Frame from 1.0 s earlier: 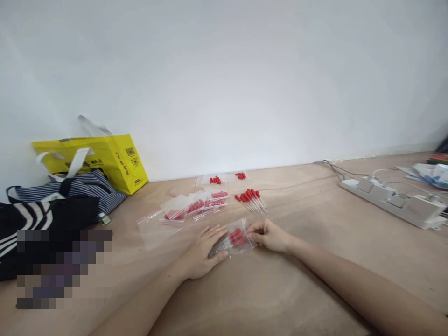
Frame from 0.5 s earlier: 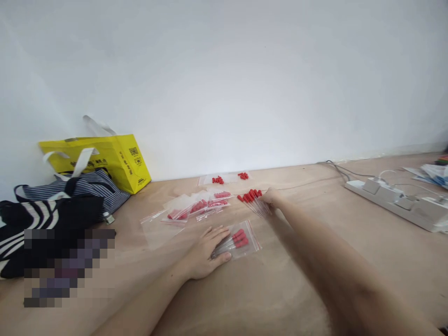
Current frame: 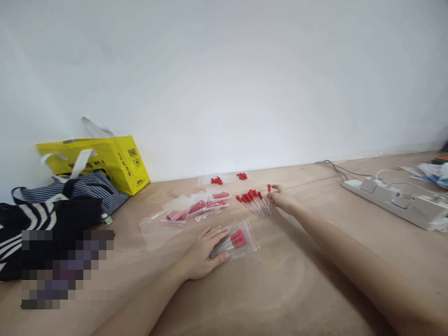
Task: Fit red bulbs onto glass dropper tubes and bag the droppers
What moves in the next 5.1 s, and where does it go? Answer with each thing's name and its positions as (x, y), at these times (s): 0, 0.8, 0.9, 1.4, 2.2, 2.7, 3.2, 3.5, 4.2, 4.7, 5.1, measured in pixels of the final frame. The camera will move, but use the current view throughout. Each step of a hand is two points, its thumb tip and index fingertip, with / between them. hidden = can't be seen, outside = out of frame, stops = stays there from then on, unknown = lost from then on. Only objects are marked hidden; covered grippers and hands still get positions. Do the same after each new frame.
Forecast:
glass dropper with red bulb: (270, 197) (265, 220) (265, 220) (250, 231) hidden hidden hidden hidden hidden hidden hidden
glass dropper with red bulb: hidden hidden hidden hidden hidden (261, 200) (265, 197) (265, 213) (243, 237) stops
glass dropper with red bulb: hidden hidden hidden hidden hidden hidden hidden (271, 198) (294, 207) (296, 207) (297, 206)
right hand: (267, 197)/(269, 187) (264, 214)/(270, 211) (262, 216)/(267, 214) (255, 221)/(258, 223) (245, 247)/(248, 246) (259, 203)/(260, 204) (260, 194)/(264, 190) (261, 210)/(270, 197) (248, 232)/(248, 235) (297, 210)/(296, 206) (300, 212)/(295, 205)

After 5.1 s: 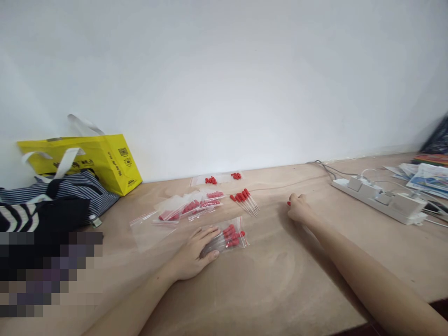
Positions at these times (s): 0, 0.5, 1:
glass dropper with red bulb: (289, 204) (256, 197) (258, 200)
right hand: (292, 211)/(288, 203) (251, 199)/(248, 197) (258, 200)/(255, 199)

